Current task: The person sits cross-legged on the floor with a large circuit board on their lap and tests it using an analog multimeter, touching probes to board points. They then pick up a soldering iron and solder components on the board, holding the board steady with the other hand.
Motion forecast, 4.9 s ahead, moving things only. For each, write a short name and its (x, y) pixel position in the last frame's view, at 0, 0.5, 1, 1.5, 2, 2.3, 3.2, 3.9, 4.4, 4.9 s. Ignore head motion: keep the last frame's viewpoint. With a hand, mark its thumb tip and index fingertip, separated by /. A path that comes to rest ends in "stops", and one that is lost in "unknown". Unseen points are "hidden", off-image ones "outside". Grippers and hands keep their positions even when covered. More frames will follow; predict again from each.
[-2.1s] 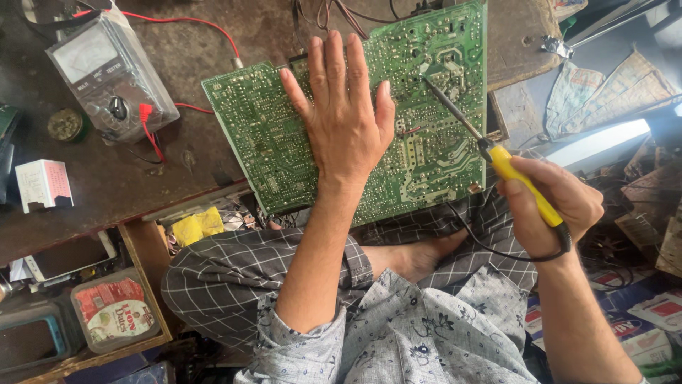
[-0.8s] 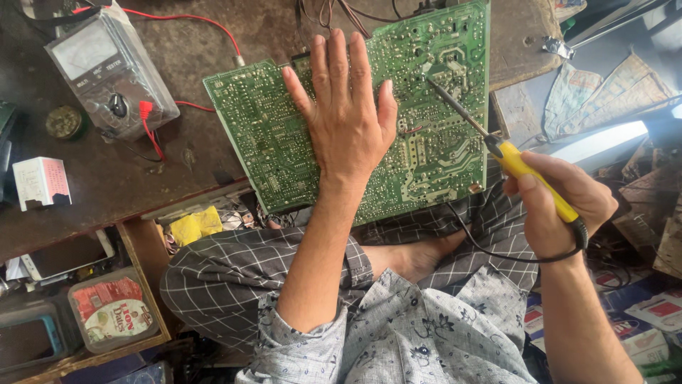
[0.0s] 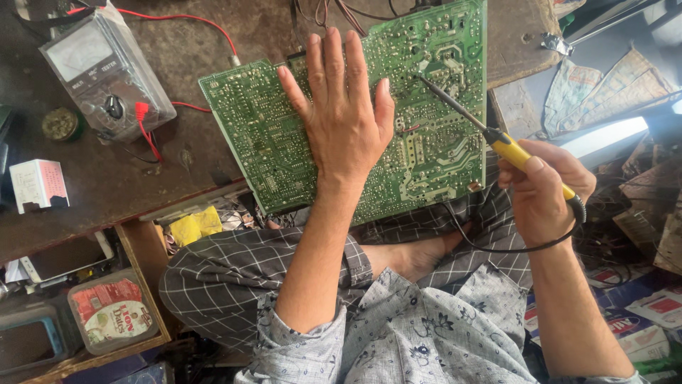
yellow soldering iron: (510, 151) (508, 155) (509, 155) (507, 155) (506, 154) (508, 152) (505, 156) (530, 157) (490, 162) (488, 159)
right hand: (537, 162)/(521, 152) (535, 166)/(521, 156) (536, 167)/(521, 157) (535, 166)/(520, 156) (536, 166)/(519, 156) (538, 163)/(521, 154) (517, 166)/(519, 155) (545, 176)/(546, 158) (498, 178)/(509, 162) (495, 172)/(506, 159)

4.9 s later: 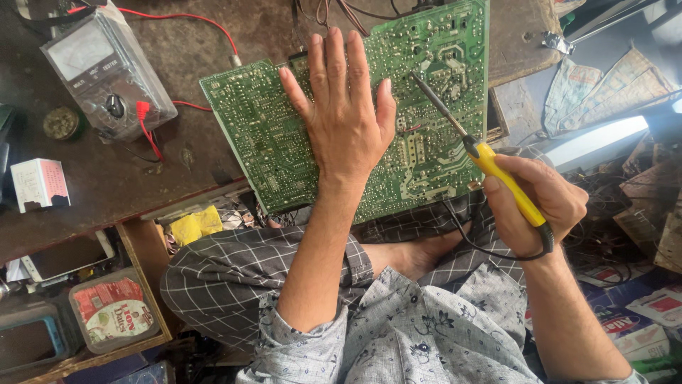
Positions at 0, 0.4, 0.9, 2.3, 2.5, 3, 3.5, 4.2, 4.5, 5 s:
yellow soldering iron: (486, 159) (486, 160) (487, 160) (492, 165) (496, 170) (495, 181) (496, 191) (499, 181) (495, 181) (515, 153)
left hand: (387, 81)/(351, 34) (388, 82)/(351, 34) (387, 81)/(350, 34) (383, 89)/(346, 47) (383, 88)/(346, 45) (382, 88)/(347, 46) (382, 86)/(348, 45) (363, 89)/(346, 45) (366, 89)/(347, 47) (360, 91)/(345, 47)
right hand: (493, 172)/(504, 159) (493, 173)/(503, 160) (494, 173)/(504, 159) (505, 174)/(510, 167) (510, 179)/(517, 171) (507, 190)/(516, 182) (506, 203)/(515, 186) (507, 195)/(518, 181) (504, 195)/(513, 180) (526, 166)/(533, 154)

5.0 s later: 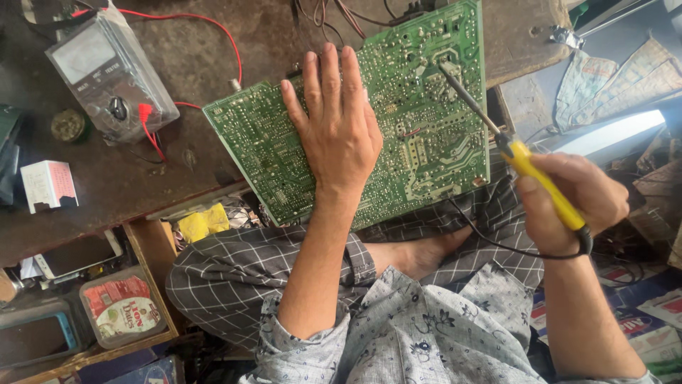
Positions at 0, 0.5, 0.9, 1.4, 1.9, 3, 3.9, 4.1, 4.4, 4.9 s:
yellow soldering iron: (519, 157) (518, 127) (517, 125) (523, 107) (523, 110) (497, 130) (477, 149) (474, 150) (467, 152) (455, 157)
large green circuit board: (360, 124) (361, 122) (363, 120) (363, 121) (364, 120) (356, 129) (359, 125) (358, 124) (357, 124) (348, 134)
right hand: (530, 171)/(538, 158) (541, 137)/(526, 135) (538, 136)/(526, 130) (551, 113)/(534, 109) (548, 121)/(538, 112) (523, 137)/(511, 129) (479, 165)/(492, 151) (478, 166)/(489, 153) (469, 167)/(479, 155) (453, 178)/(467, 163)

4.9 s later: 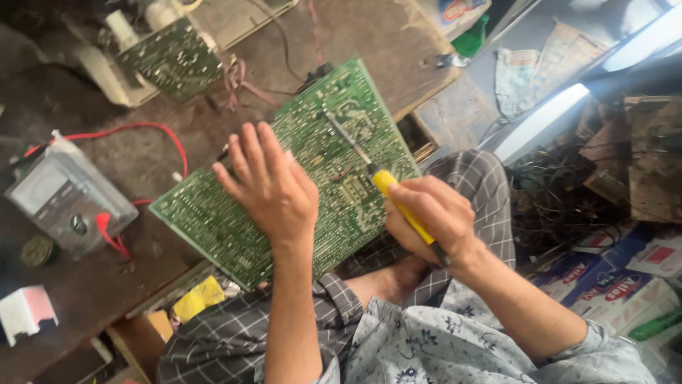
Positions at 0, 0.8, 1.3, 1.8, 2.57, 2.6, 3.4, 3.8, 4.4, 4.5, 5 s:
yellow soldering iron: (386, 183) (384, 181) (401, 174) (447, 139) (436, 135) (436, 135) (439, 136) (442, 135) (432, 138) (432, 139) (422, 149)
large green circuit board: (293, 187) (291, 186) (302, 175) (305, 177) (306, 175) (306, 175) (306, 174) (307, 173) (306, 173) (305, 173) (300, 179)
right hand: (391, 202)/(395, 187) (389, 200)/(393, 185) (408, 187)/(411, 179) (469, 141)/(460, 142) (460, 137)/(446, 129) (460, 136)/(446, 129) (463, 136)/(452, 131) (465, 137)/(453, 133) (450, 144)/(445, 134) (448, 145)/(443, 135) (439, 157)/(434, 144)

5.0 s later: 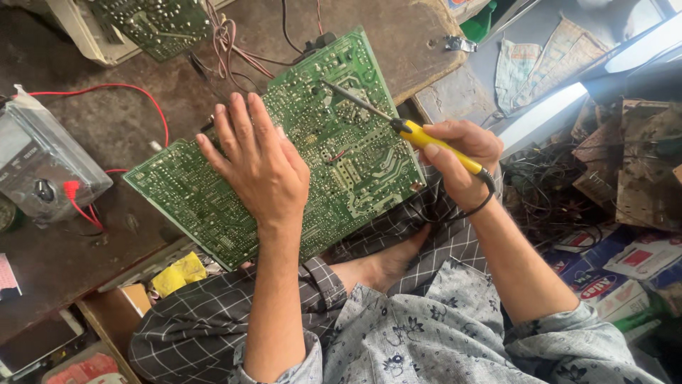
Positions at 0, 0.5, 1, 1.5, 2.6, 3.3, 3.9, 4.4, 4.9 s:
yellow soldering iron: (417, 135) (422, 128) (423, 125) (416, 129) (437, 116) (430, 121) (437, 126) (428, 126) (429, 127)
right hand: (433, 145)/(429, 131) (439, 138)/(436, 124) (443, 129)/(433, 121) (434, 137)/(428, 124) (458, 121)/(447, 112) (448, 125)/(439, 112) (455, 133)/(450, 122) (445, 134)/(440, 120) (446, 133)/(438, 120)

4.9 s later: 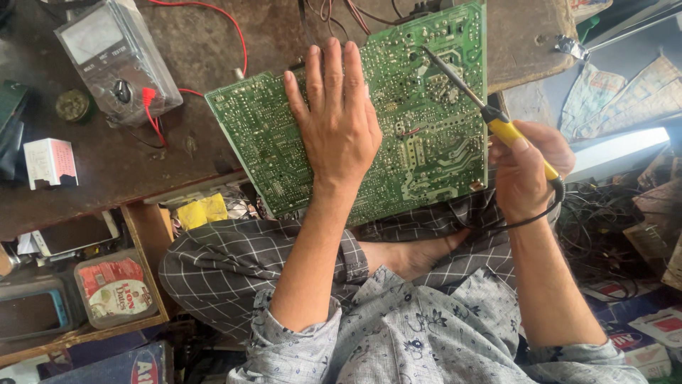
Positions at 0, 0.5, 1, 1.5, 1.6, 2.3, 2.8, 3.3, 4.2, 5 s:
yellow soldering iron: (506, 131) (540, 129) (575, 141) (602, 150) (604, 168) (590, 176) (460, 167) (468, 162) (506, 135) (499, 131)
small round flux tin: (72, 106) (72, 106) (72, 106) (72, 106) (57, 101) (257, 101) (373, 88) (365, 89) stops
left hand: (364, 88)/(348, 45) (363, 90)/(348, 48) (246, 107)/(197, 80) (93, 90)/outside (88, 93)/outside (281, 123)/(218, 103) (394, 108)/(333, 64) (391, 109)/(326, 61) (387, 104)/(326, 60) (386, 104)/(327, 61)
right hand: (523, 142)/(518, 127) (559, 146)/(551, 139) (556, 155)/(549, 146) (609, 185)/(594, 168) (616, 194)/(604, 173) (597, 199)/(602, 178) (469, 182)/(477, 164) (477, 177)/(485, 160) (522, 149)/(518, 140) (520, 145)/(511, 133)

